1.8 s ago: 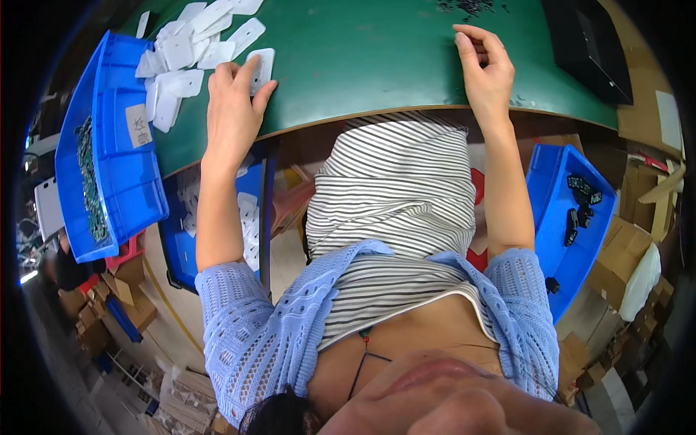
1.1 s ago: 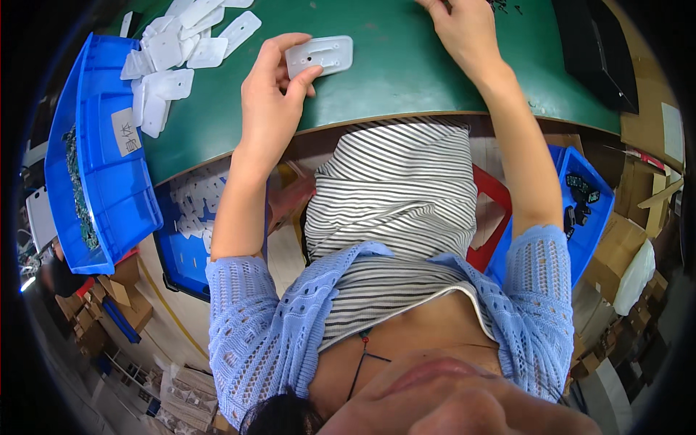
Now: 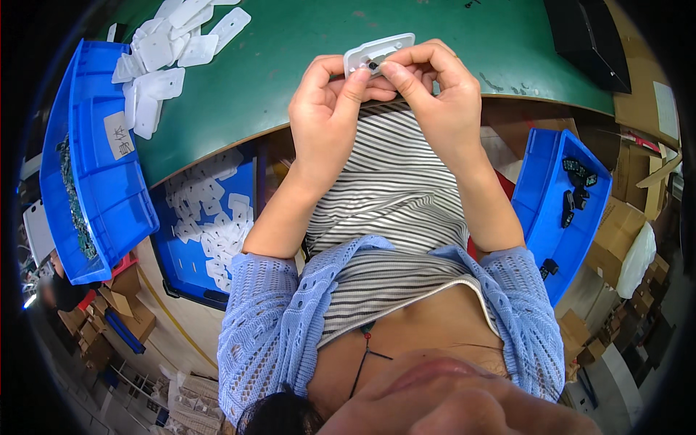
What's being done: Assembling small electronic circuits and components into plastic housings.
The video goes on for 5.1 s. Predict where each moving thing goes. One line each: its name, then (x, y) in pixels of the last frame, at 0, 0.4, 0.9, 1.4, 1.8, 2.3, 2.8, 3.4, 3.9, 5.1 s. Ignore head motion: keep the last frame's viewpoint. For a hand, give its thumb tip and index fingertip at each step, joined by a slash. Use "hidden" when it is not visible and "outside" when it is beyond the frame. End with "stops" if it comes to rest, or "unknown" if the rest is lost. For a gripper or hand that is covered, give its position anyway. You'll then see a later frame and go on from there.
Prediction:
white plastic cover: (378, 53) (374, 58) (387, 77) (292, 21) (235, 7) (229, 7) (233, 7) (237, 10) (234, 13) (279, 42)
small black plastic button: (373, 65) (370, 69) hidden hidden hidden hidden hidden hidden hidden (277, 37)
left hand: (364, 70)/(365, 61) (367, 75)/(363, 72) (359, 86)/(361, 79) (270, 17)/(269, 9) (218, 7)/(216, 9) (212, 7)/(208, 5) (216, 7)/(210, 5) (218, 10)/(211, 8) (216, 13)/(210, 9) (294, 50)/(258, 24)
right hand: (385, 67)/(391, 63) (372, 74)/(384, 66) (382, 86)/(400, 70) (518, 157)/(522, 149) (502, 264)/(502, 274) (506, 264)/(505, 274) (506, 254)/(498, 259) (503, 235)/(503, 229) (508, 186)/(512, 191) (510, 11)/outside

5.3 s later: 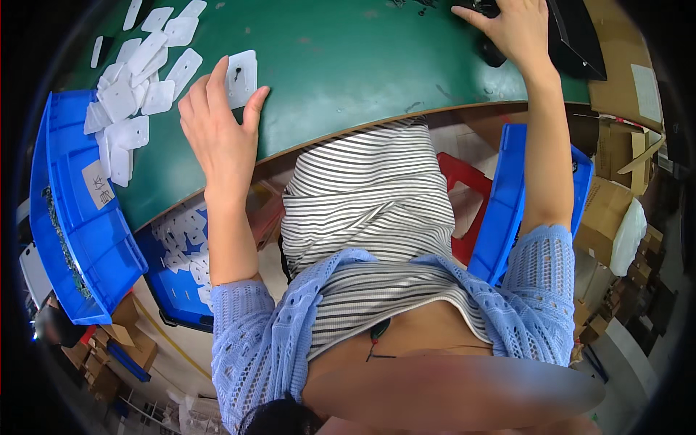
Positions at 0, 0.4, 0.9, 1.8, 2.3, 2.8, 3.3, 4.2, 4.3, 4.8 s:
white plastic cover: (240, 78) (279, 77) (279, 82) (299, 87) (293, 104) hidden hidden hidden hidden hidden
white plastic cover: hidden hidden hidden hidden hidden hidden hidden (182, 27) (186, 24) (235, 9)
black plastic housing: (492, 50) (385, 60) (358, 67) (344, 47) (311, 81) (319, 77) hidden hidden hidden hidden
small black plastic button: (237, 74) (277, 73) (278, 79) (304, 83) hidden hidden hidden hidden hidden hidden
left hand: (265, 87)/(229, 59) (279, 96)/(263, 62) (277, 100)/(264, 66) (271, 88)/(273, 58) (268, 104)/(290, 71) (295, 108)/(290, 70) outside (180, 32)/(171, 11) (184, 28)/(174, 13) (225, 9)/outside
right hand: (467, 9)/outside (442, 25)/outside (409, 60)/(337, 55) (370, 67)/(342, 38) (339, 85)/(300, 72) (336, 76)/(303, 60) (374, 61)/(363, 53) (389, 15)/(385, 3) outside outside

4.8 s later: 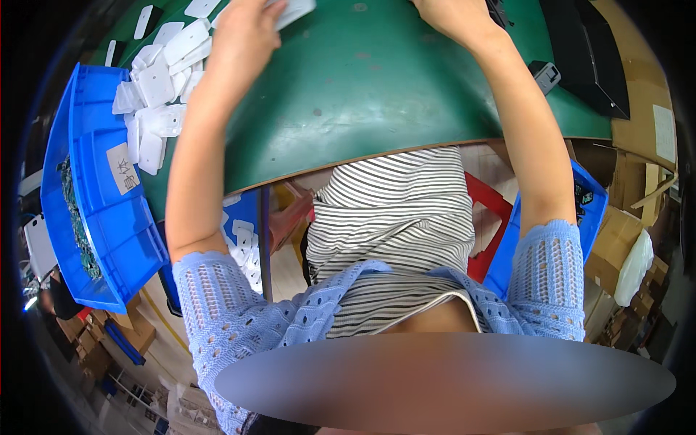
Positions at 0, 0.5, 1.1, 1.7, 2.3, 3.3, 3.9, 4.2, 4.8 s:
white plastic cover: (291, 10) (335, 5) (348, 22) (346, 5) (349, 9) (317, 41) (340, 36) (349, 41) (377, 57)
black plastic housing: (486, 15) (486, 15) (486, 15) (486, 15) (486, 15) (495, 17) (517, 27) (518, 28) (383, 32)
small black plastic button: hidden (347, 6) (341, 13) (342, 11) (345, 15) (317, 35) (336, 34) (348, 40) hidden
left hand: (283, 8)/outside (331, 15)/(339, 1) (336, 18)/(337, 14) (334, 20)/(334, 12) (334, 14)/(332, 15) (327, 36)/(303, 18) (339, 53)/(334, 21) (338, 55)/(338, 21) (342, 31)/(366, 6)
right hand: outside (359, 1)/outside (355, 17)/(362, 8) (355, 15)/(362, 15) (351, 16)/outside (525, 27)/outside (529, 29)/(535, 19) (519, 37)/(520, 13) (396, 45)/(390, 12)

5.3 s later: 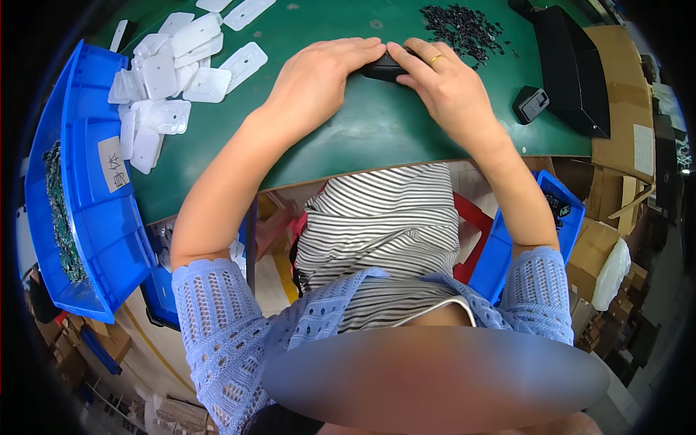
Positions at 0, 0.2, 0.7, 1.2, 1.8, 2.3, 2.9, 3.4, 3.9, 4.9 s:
white plastic cover: (249, 10) (249, 10) (249, 10) (249, 10) (286, 3) (344, 19) (333, 24) (323, 29) (341, 17) (357, 4)
small black plastic button: hidden hidden hidden hidden hidden (398, 2) (317, 158) (322, 125) (361, 5) (357, 17)
left hand: (350, 61)/(380, 44) (355, 79)/(372, 46) outside outside (281, 13)/outside (342, 24)/(344, 11) outside (311, 3)/outside (346, 17)/(348, 8) (347, 16)/(343, 19)
right hand: (402, 78)/(394, 49) (396, 73)/(388, 44) (449, 9)/(446, 0) (456, 2)/outside (424, 10)/(427, 1) (402, 6)/outside (319, 176)/(313, 140) (333, 121)/(324, 114) outside (357, 22)/(362, 23)

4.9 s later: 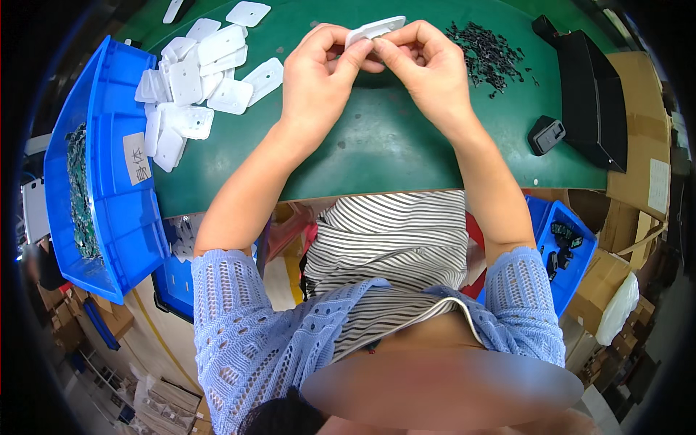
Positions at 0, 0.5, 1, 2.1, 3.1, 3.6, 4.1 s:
white plastic cover: (375, 29) (379, 47) (329, 63) (370, 86) stops
black plastic housing: (546, 135) (546, 135) (546, 135) (379, 73) hidden hidden hidden
small black plastic button: (377, 41) (374, 47) (323, 56) hidden hidden hidden hidden
left hand: (367, 40)/(363, 41) (365, 46)/(369, 48) (320, 36)/(319, 35) (341, 68)/(368, 50) outside outside (253, 5)/(242, 1)
right hand: (377, 45)/(383, 46) (375, 52)/(384, 40) (507, 86)/(494, 56) (395, 82)/(392, 51) (463, 24)/(454, 13) (491, 19)/(482, 7) (480, 24)/(481, 19)

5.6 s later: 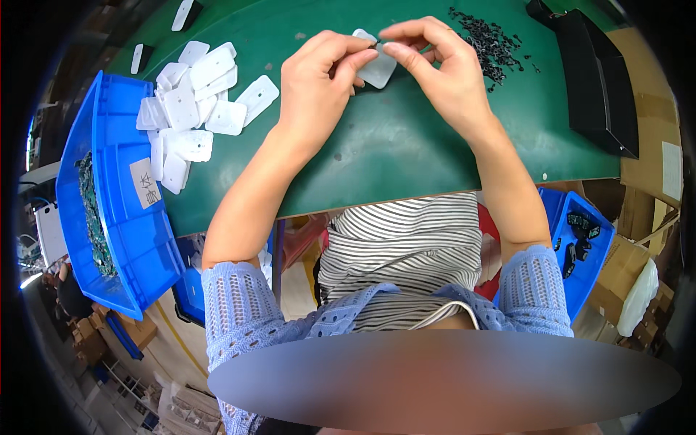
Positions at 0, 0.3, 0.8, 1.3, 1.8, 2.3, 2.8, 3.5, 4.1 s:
white plastic cover: (373, 61) (384, 68) (376, 44) (378, 43) (382, 56) (315, 62) (315, 72) stops
small black plastic button: (378, 43) (380, 45) (373, 46) (374, 47) (376, 57) (318, 59) (315, 69) stops
left hand: (372, 51)/(371, 43) (371, 57)/(376, 46) (361, 51)/(364, 43) (372, 46)/(364, 48) (368, 54)/(366, 54) (274, 33)/(278, 31) (229, 45)/(222, 49) (248, 43)/(234, 44) (261, 49)/(250, 49)
right hand: (390, 46)/(388, 36) (394, 47)/(397, 42) (385, 50)/(397, 47) (378, 46)/(384, 47) (376, 57)/(384, 46) (506, 149)/(522, 137) (516, 229)/(539, 226) (498, 250)/(507, 235) (497, 284)/(511, 272)

